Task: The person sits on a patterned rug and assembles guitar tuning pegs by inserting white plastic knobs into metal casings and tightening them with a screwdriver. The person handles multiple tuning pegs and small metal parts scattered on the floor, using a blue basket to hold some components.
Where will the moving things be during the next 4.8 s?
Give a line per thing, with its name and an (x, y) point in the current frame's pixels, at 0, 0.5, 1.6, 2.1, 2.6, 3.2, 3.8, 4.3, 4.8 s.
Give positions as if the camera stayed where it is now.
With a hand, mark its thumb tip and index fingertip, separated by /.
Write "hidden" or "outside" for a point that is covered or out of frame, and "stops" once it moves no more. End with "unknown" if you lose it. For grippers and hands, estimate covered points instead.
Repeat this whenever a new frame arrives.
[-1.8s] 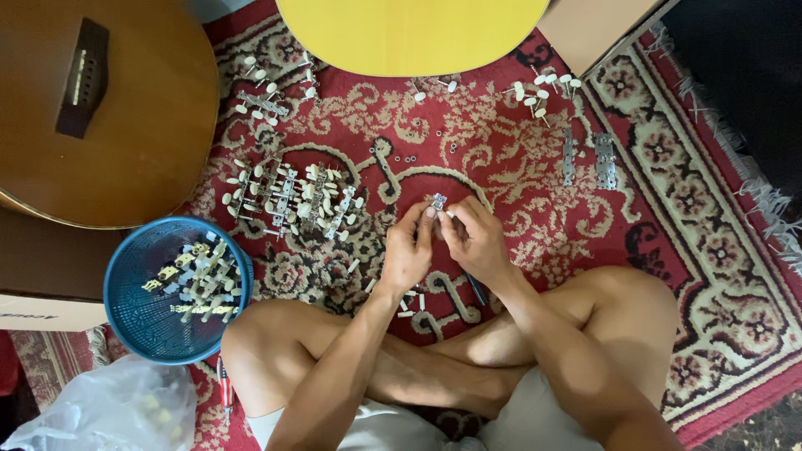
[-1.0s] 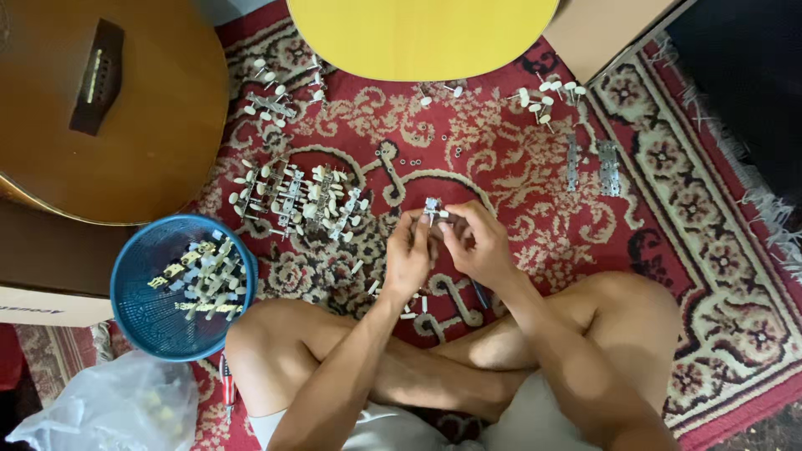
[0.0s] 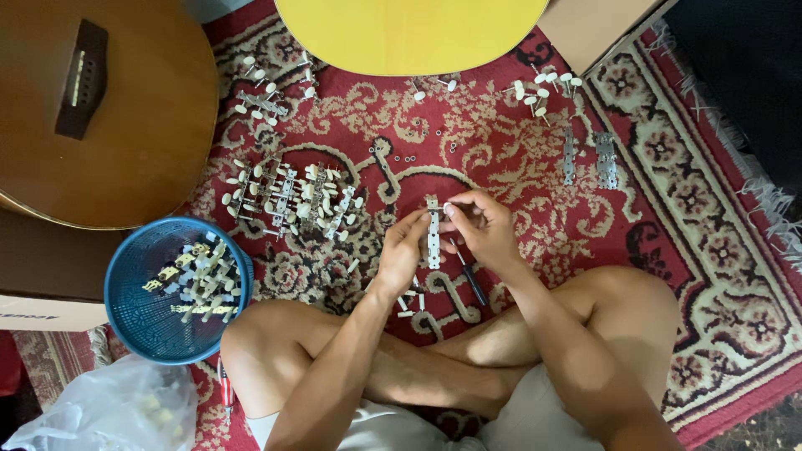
metal tuner plate with white knob: (434, 233) (439, 231) (410, 230) (404, 264) (422, 247) (367, 238) (396, 226) (426, 235) (433, 240)
left hand: (426, 216)/(439, 210) (433, 219)/(447, 216) (405, 218)/(415, 217) (405, 244)/(410, 244) (421, 250)/(430, 246) (373, 232)/(370, 221) (389, 218)/(392, 212) (430, 227)/(431, 214) (432, 230)/(429, 229)
right hand: (448, 211)/(446, 201) (452, 205)/(452, 209) (466, 212)/(465, 212) (476, 231)/(475, 231) (468, 240)/(468, 238) (423, 285)/(412, 275) (437, 245)/(438, 232) (441, 226)/(447, 214) (439, 229)/(436, 224)

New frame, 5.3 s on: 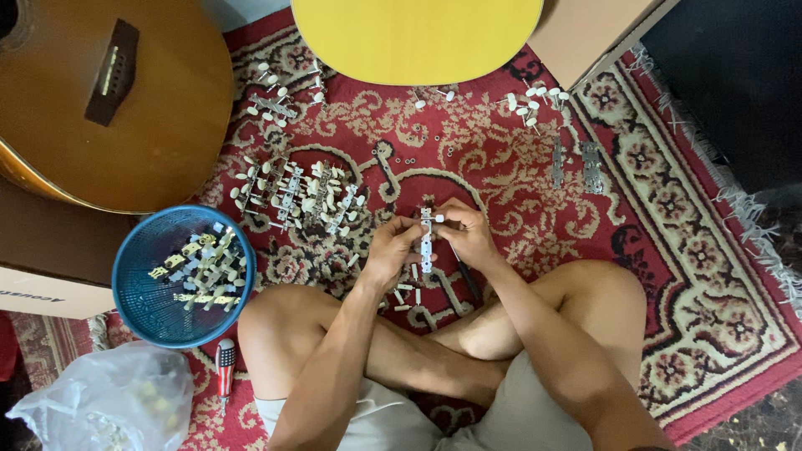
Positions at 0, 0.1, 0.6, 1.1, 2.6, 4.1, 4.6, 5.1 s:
metal tuner plate with white knob: (426, 239) (427, 239) (411, 228) (404, 221) (416, 222) (429, 227) (426, 235) (415, 231)
left hand: (436, 226)/(433, 226) (433, 228)/(429, 227) (409, 218)/(407, 218) (405, 210)/(400, 208) (415, 216)/(412, 215) (435, 223)/(427, 222) (432, 224)/(424, 223) (417, 221)/(412, 220)
right hand: (430, 225)/(428, 222) (426, 227)/(426, 222) (459, 182)/(461, 175) (438, 143)/(439, 137) (452, 220)/(453, 210) (432, 218)/(443, 205) (451, 209)/(455, 198) (451, 220)/(456, 216)

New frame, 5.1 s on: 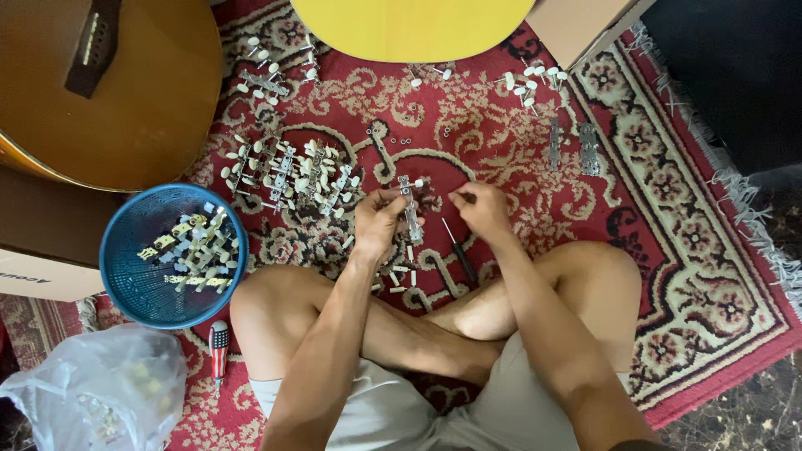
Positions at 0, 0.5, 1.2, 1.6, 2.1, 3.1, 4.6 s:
black-handled screwdriver: (460, 253) (460, 253) (460, 253) hidden hidden (468, 230) (446, 224)
left hand: (412, 199)/(407, 198) (412, 200)/(407, 198) (422, 201)/(413, 201) (427, 201)/(417, 201) (430, 203)/(421, 203) (419, 203)/(413, 200) (420, 204)/(415, 202)
right hand: (447, 200)/(452, 196) (454, 206)/(457, 203) (422, 202)/(422, 191) (424, 203)/(426, 194) (428, 199)/(439, 189) (466, 246)/(466, 230) (452, 228)/(444, 221)

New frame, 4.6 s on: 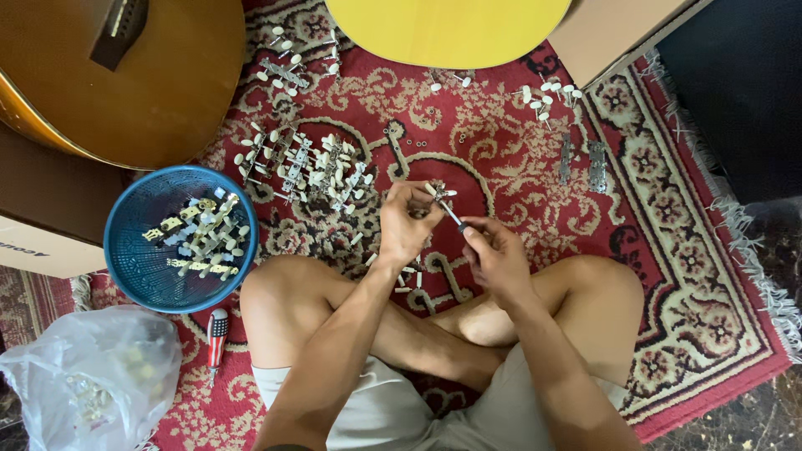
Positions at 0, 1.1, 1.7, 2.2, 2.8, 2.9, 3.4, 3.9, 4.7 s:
right hand: (467, 230)/(459, 223) (474, 224)/(473, 231) (462, 234)/(460, 229) (462, 237)/(464, 230) (467, 235)/(468, 232) (466, 236)/(469, 229) (463, 237)/(465, 236) (459, 239)/(464, 231) (463, 238)/(465, 228)

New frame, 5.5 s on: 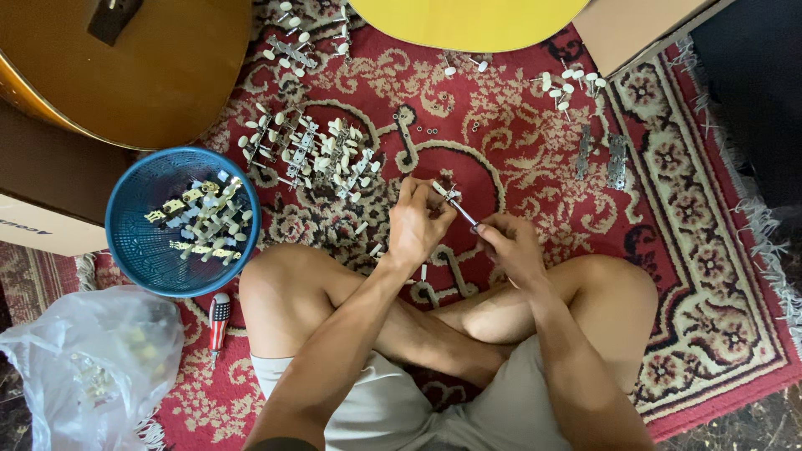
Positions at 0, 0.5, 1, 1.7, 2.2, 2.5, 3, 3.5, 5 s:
metal tuner plate with white knob: (446, 200) (446, 201) (446, 202) (448, 202) (447, 203) (446, 212) (458, 208) (470, 206) (459, 224)
black-handled screwdriver: (474, 224) (474, 224) (474, 225) (482, 229) (481, 228) (501, 216) hidden hidden hidden
small white tuner post: (439, 188) (439, 189) (439, 189) (440, 191) (441, 195) (446, 194) (455, 192) (463, 195) hidden
left hand: (443, 208)/(439, 206) (444, 209)/(438, 207) (444, 208)/(438, 207) (445, 209)/(440, 207) (449, 209)/(444, 206) (455, 200)/(451, 200) (463, 209)/(457, 205) stops
right hand: (478, 228)/(476, 231) (475, 227)/(474, 231) (473, 234)/(472, 230) (475, 231)/(479, 223) (478, 234)/(484, 221) (496, 225)/(504, 215) (466, 214)/(470, 205) (467, 207)/(473, 204) (467, 212)/(474, 200)

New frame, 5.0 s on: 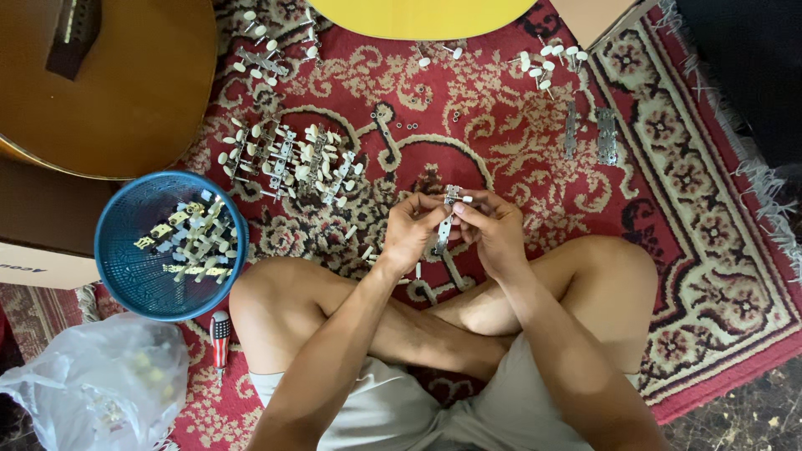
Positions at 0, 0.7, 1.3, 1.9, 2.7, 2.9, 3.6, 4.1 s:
metal tuner plate with white knob: (446, 219) (447, 219) (438, 216) (438, 208) (446, 200) (451, 197) (437, 210) (442, 203)

